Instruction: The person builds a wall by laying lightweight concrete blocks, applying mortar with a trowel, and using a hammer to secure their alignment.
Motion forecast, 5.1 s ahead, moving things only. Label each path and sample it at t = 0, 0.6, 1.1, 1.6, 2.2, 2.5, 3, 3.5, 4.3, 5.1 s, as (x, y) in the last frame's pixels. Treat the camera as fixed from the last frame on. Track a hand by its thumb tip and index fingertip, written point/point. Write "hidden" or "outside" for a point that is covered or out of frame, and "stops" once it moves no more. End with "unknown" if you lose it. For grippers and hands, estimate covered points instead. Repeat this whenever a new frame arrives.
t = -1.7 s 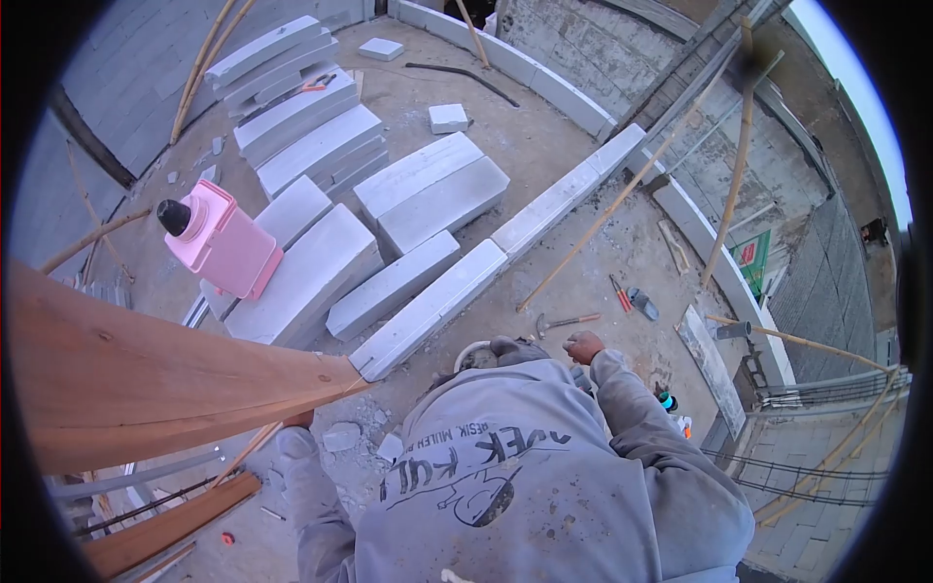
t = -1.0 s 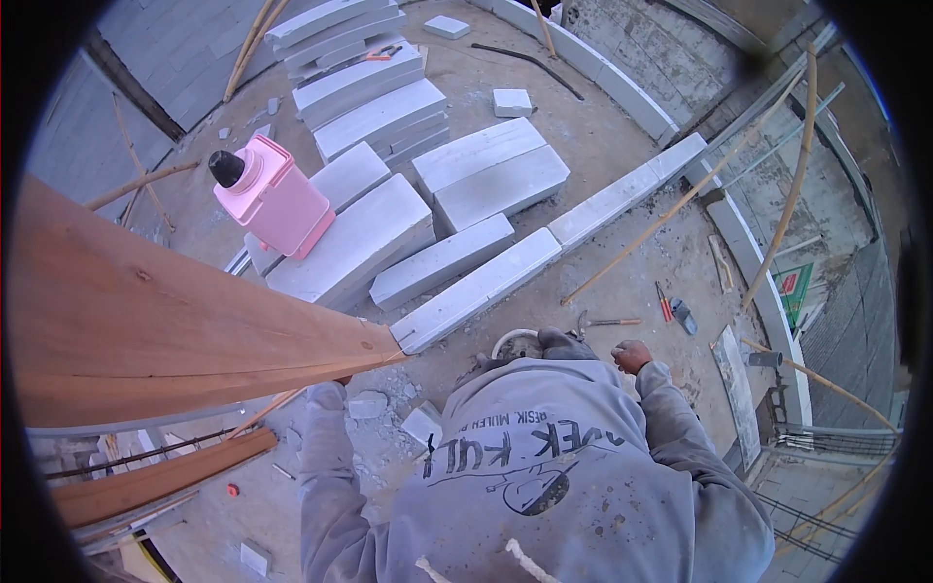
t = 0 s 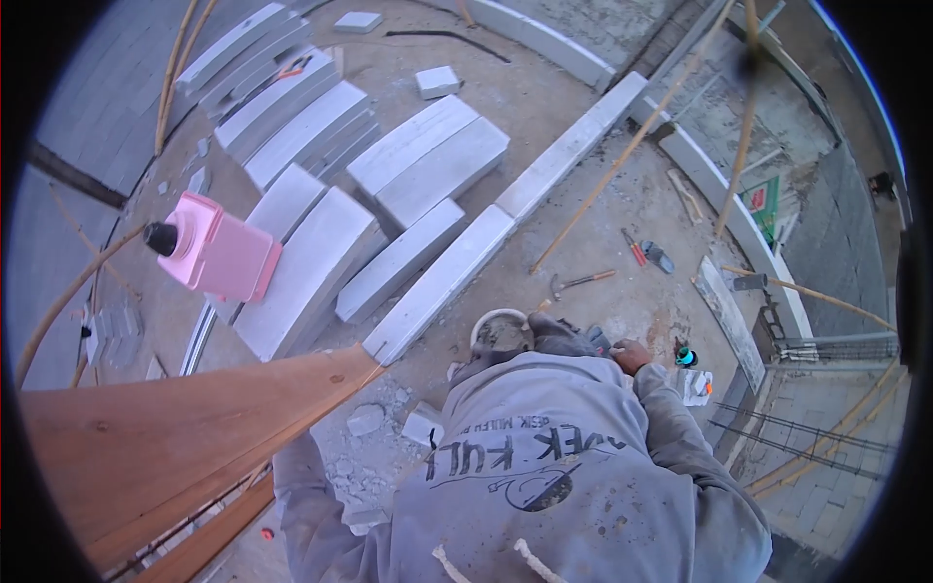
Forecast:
left hand: (285, 365)/(277, 355) (384, 443)/(375, 439) (502, 432)/(489, 443) (526, 457)/(523, 459) (489, 428)/(487, 429) (529, 396)/(528, 398) (416, 456)/(414, 455) (323, 401)/(327, 397) (401, 394)/(395, 392) (351, 409)/(348, 403)
right hand: (612, 351)/(615, 348) (602, 295)/(604, 300) (515, 218)/(512, 220) (516, 326)/(509, 319) (503, 323)/(504, 318) (476, 338)/(476, 333) (356, 337)/(358, 334) (320, 350)/(328, 351) (311, 329)/(313, 325) (299, 364)/(287, 376)

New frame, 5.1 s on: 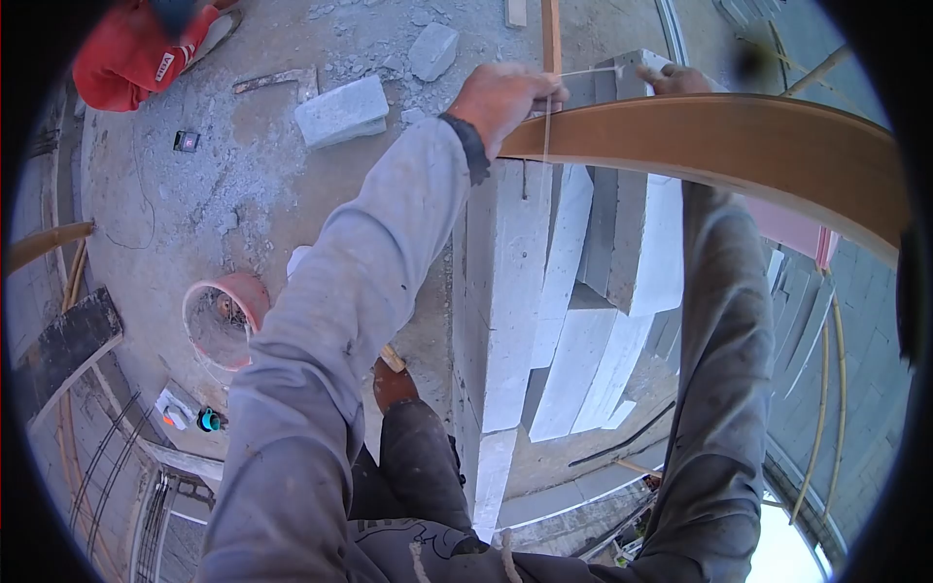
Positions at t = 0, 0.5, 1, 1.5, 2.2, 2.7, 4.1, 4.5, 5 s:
left hand: (555, 81)/(563, 89) (580, 103)/(583, 106) (512, 179)/(498, 172) (455, 280)/(486, 273) (483, 23)/(462, 22) (591, 17)/outside (467, 204)/(460, 180) (358, 243)/(360, 235) (334, 240)/(336, 233)
right hand: (648, 96)/(652, 67) (673, 157)/(684, 153) (606, 314)/(593, 299) (488, 182)/(462, 175) (710, 152)/(703, 134) (613, 62)/(592, 85) (605, 174)/(619, 175) (597, 160)/(625, 164) (598, 183)/(614, 182)

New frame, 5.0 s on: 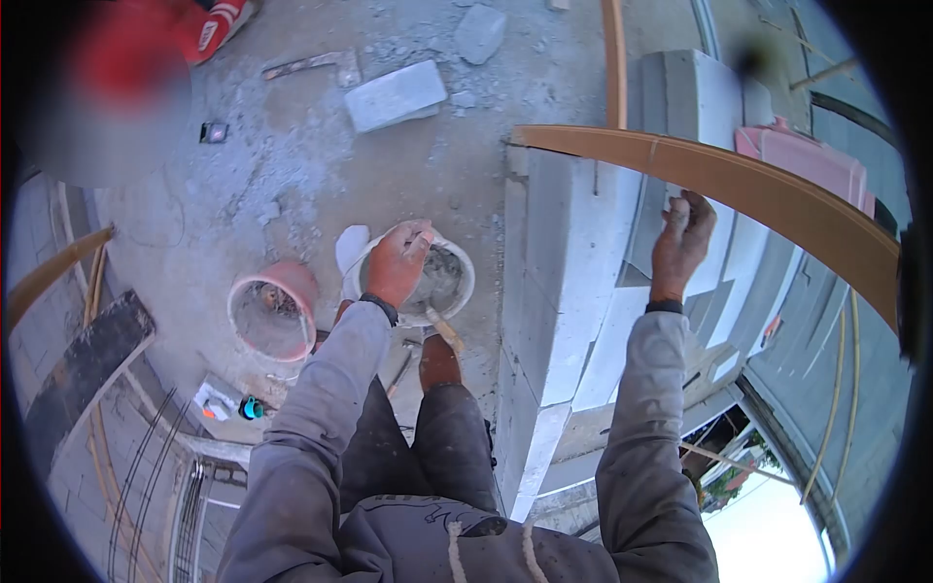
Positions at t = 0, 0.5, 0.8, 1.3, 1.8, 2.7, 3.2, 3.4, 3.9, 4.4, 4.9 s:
wooden-handled trowel: (433, 316) (433, 316) (428, 303) (451, 290) (440, 253) (539, 263) (589, 237) (595, 243) (575, 212) (551, 256) (517, 297)
white mortar bucket: (429, 277) (429, 277) (429, 277) (419, 265) (432, 245) stops
left hand: (424, 238)/(421, 229) (338, 309)/(332, 305) (358, 297)/(344, 291) (371, 245)/(367, 246) (412, 188)/(406, 195) (323, 301)/(318, 294) (307, 333)/(298, 314) (291, 311)/(283, 292) (282, 294)/(275, 280) (286, 313)/(277, 295) (288, 316)/(278, 292)
right hand: (680, 199)/(689, 196) (484, 292)/(485, 283) (420, 321)/(431, 306) (442, 302)/(455, 288) (436, 275)/(449, 272) (516, 318)/(522, 324) (564, 283)/(580, 283) (562, 277)/(578, 282) (568, 214)/(554, 230) (546, 274)/(529, 280) (509, 325)/(494, 327)

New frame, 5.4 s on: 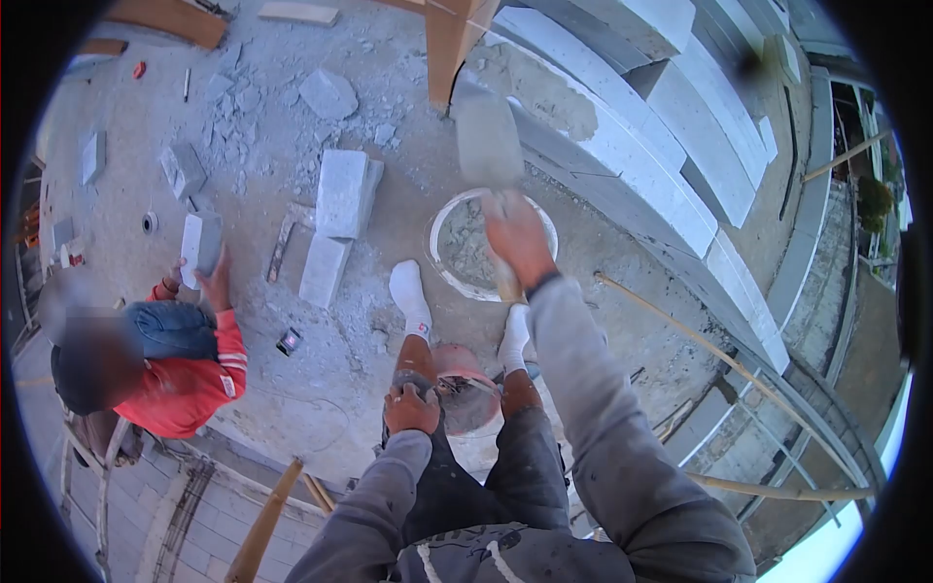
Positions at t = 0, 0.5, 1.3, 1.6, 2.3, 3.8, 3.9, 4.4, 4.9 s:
wooden-handled trowel: (491, 157) (517, 267) (477, 273) (469, 263) (499, 250) (461, 59) (457, 48) (496, 65) (464, 126)
right hand: (489, 195)/(493, 204) (527, 289)/(540, 282) (484, 298)/(492, 291) (490, 302)/(494, 302) (501, 274)/(501, 272) (447, 136)/(473, 119) (440, 141)/(471, 117) (508, 136)/(523, 130) (502, 184)/(513, 164)

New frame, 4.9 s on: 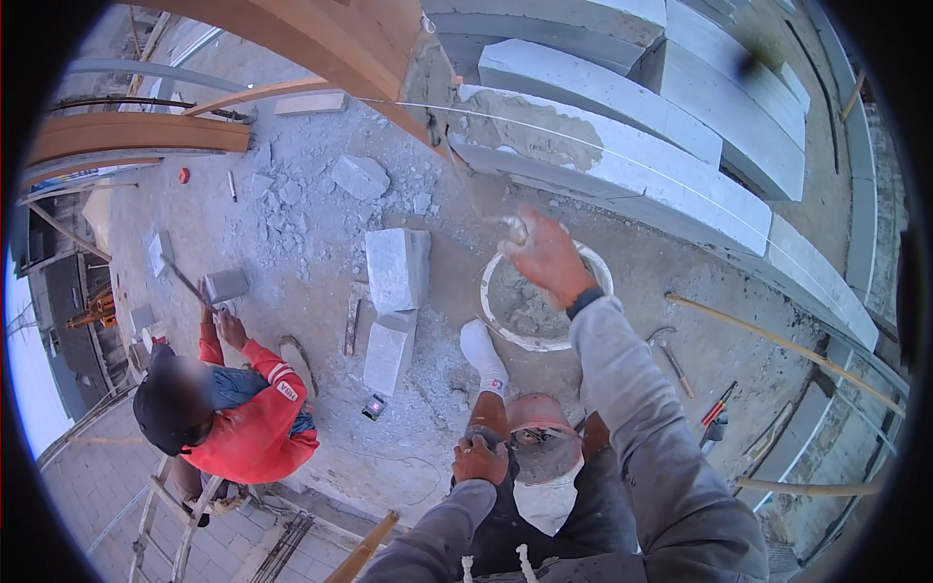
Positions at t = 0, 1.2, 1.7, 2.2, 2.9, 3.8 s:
wooden-handled trowel: (466, 189) (441, 173) (422, 191) (512, 305) hidden (568, 349)
small cut concrete block: (392, 268) (392, 268) (392, 268) (392, 268) (388, 273) (618, 19)
left hand: (501, 446)/(482, 443) (501, 445)/(480, 440) (504, 447)/(481, 438) (500, 451)/(479, 444) (455, 434)/(446, 434) (487, 239)/(482, 209)
right hand: (511, 243)/(520, 217) (474, 246)/(487, 232) (437, 267)/(451, 254) (528, 341)/(544, 309) (366, 273)/(395, 228) unknown

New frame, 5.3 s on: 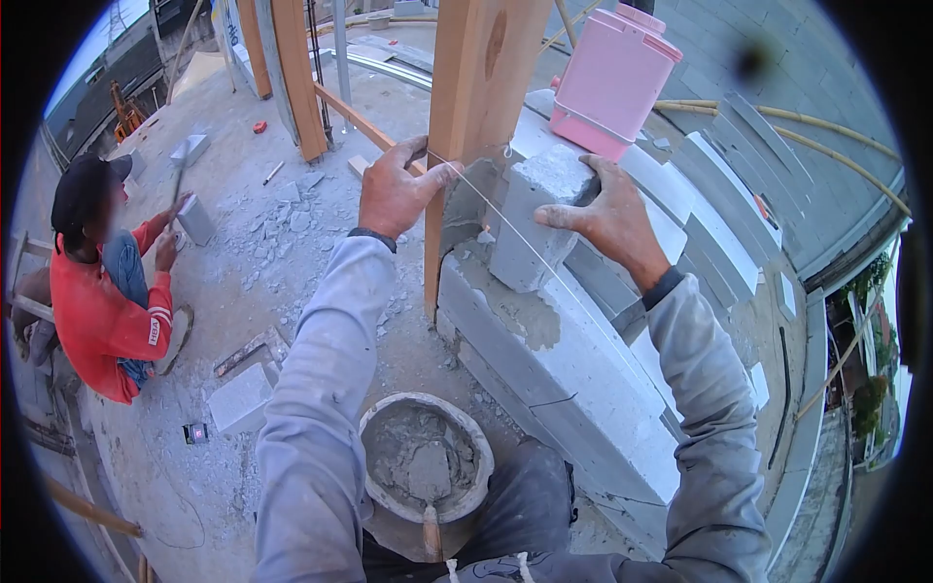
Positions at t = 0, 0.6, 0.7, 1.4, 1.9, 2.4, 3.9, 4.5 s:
small cut concrete block: (539, 216) (495, 208) stops
thin white guide string: (478, 191) (478, 191) (478, 191) (478, 191) (468, 188) (469, 190) (484, 256) (474, 277)
left hand: (457, 168)/(424, 141) (452, 168)/(426, 148) (455, 169)/(431, 146) (457, 180)/(431, 152) (444, 160)/(424, 137) (448, 159)/(426, 129) (447, 106)/(449, 120) (381, 117)/(385, 129)
right hand: (538, 217)/(589, 164) (483, 213)/(543, 158) (487, 207)/(545, 154) (560, 134)/(549, 145) (517, 131)/(510, 140) (519, 124)/(516, 131) (520, 135)/(515, 153) (509, 164)/(505, 173)

